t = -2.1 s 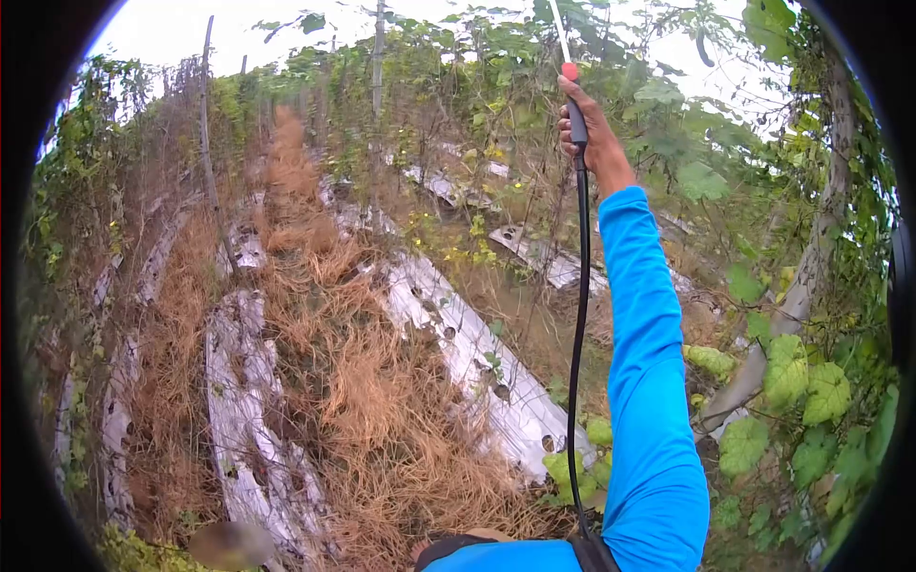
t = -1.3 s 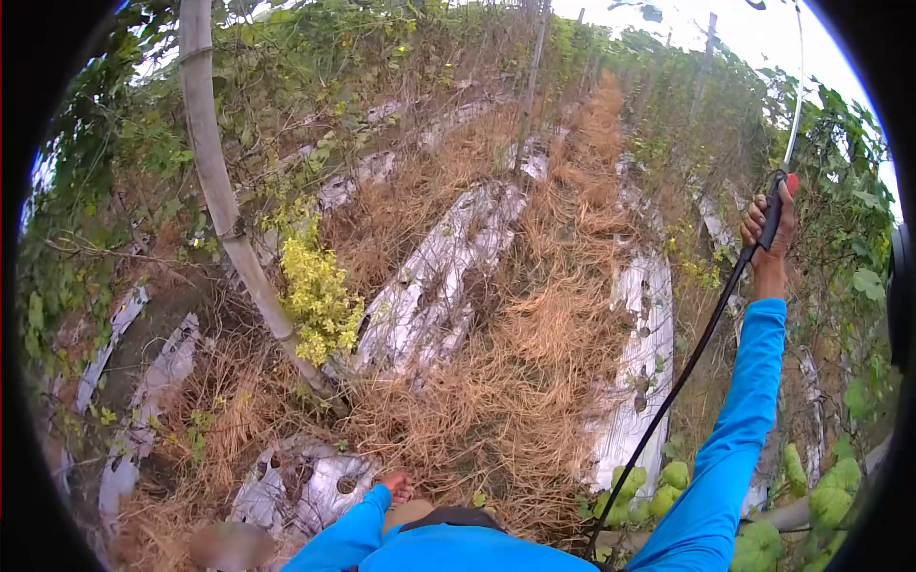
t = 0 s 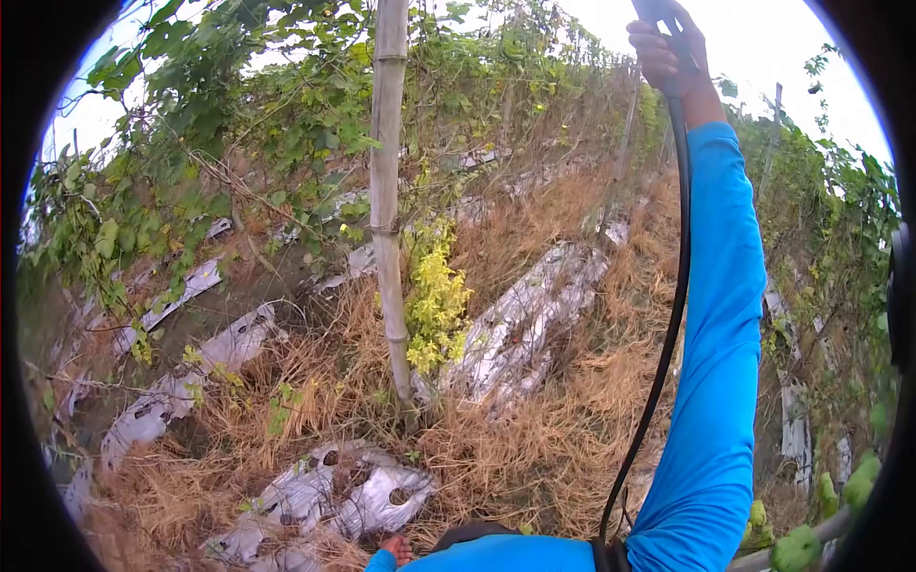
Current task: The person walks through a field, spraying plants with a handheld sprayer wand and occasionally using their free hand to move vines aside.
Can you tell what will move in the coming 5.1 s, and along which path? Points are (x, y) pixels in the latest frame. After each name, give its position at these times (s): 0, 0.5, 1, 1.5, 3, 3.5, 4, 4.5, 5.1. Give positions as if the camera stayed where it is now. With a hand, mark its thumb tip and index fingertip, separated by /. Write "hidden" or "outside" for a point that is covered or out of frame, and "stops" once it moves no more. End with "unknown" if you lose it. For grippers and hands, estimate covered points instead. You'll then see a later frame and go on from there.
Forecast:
sprayer wand with black and red handle: (651, 11) (677, 27) (682, 193) (562, 431) hidden hidden hidden hidden hidden
left hand: (400, 532)/(403, 538) (413, 553)/(418, 557) (430, 567)/outside outside outside outside unknown
right hand: (669, 5)/(655, 33) (690, 16)/(679, 43) (700, 209)/(670, 238) (536, 479)/(556, 477) unknown

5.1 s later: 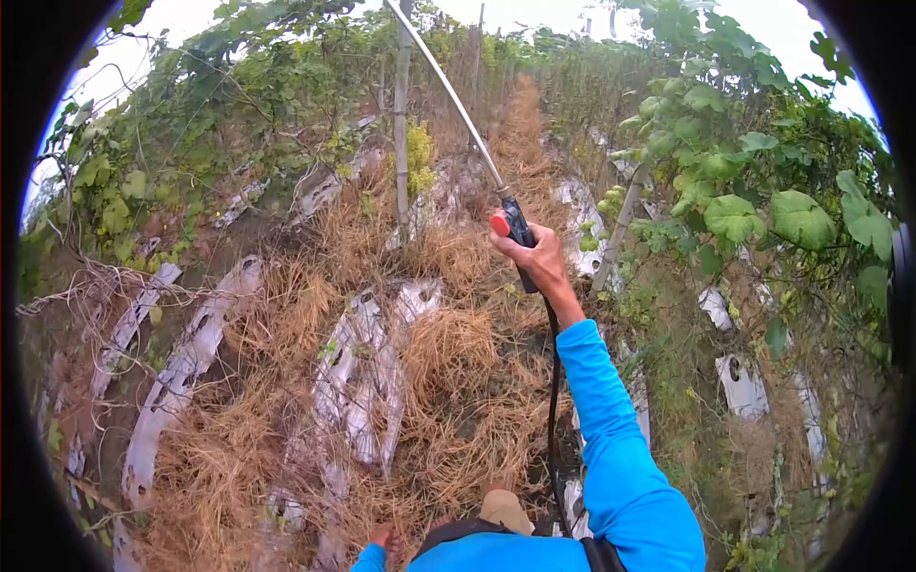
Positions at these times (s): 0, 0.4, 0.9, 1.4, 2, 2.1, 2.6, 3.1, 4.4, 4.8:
sprayer wand with black and red handle: (508, 203) (665, 386) outside hidden hidden hidden hidden hidden hidden hidden
left hand: (393, 530)/(397, 535) (416, 544)/(420, 551) outside outside outside outside outside unknown
right hand: (495, 240)/(509, 245) (643, 429)/(646, 420) outside unknown

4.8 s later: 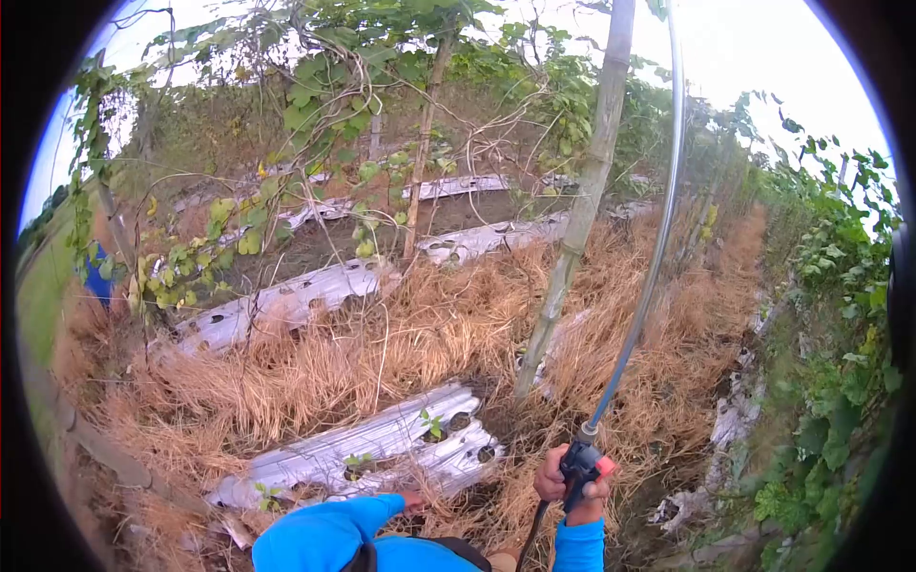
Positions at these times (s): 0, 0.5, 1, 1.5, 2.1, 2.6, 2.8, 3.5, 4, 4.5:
sprayer wand with black and red handle: (587, 435) outside hidden hidden hidden hidden hidden hidden hidden hidden
left hand: (427, 500)/(424, 506) (381, 546)/(379, 553) outside (307, 571)/outside outside outside outside outside outside outside
right hand: (595, 493)/(562, 479) outside unknown

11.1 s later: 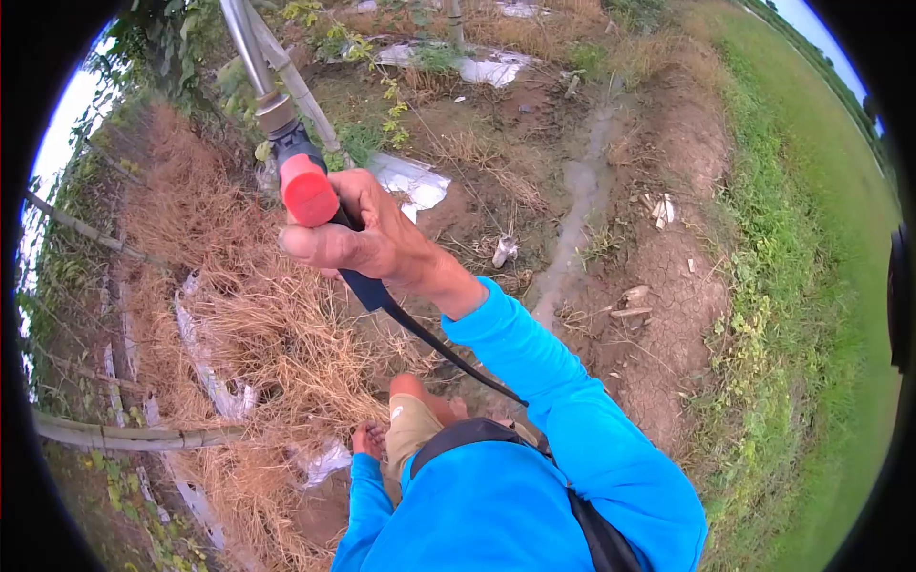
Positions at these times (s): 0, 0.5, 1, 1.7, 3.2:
sprayer wand with black and red handle: (283, 129) (589, 71) (555, 7) outside outside
trailing vine with small yellow-green leaves: (369, 69) (369, 69) (369, 69) (330, 62) outside
left hand: (362, 421)/(371, 424) (408, 353)/(414, 359) (409, 119)/(397, 125) (381, 107)/(384, 118) (503, 100)/(502, 103)
right hand: (292, 259)/(316, 241) (603, 97)/(568, 121) (576, 19)/(558, 41) outside outside

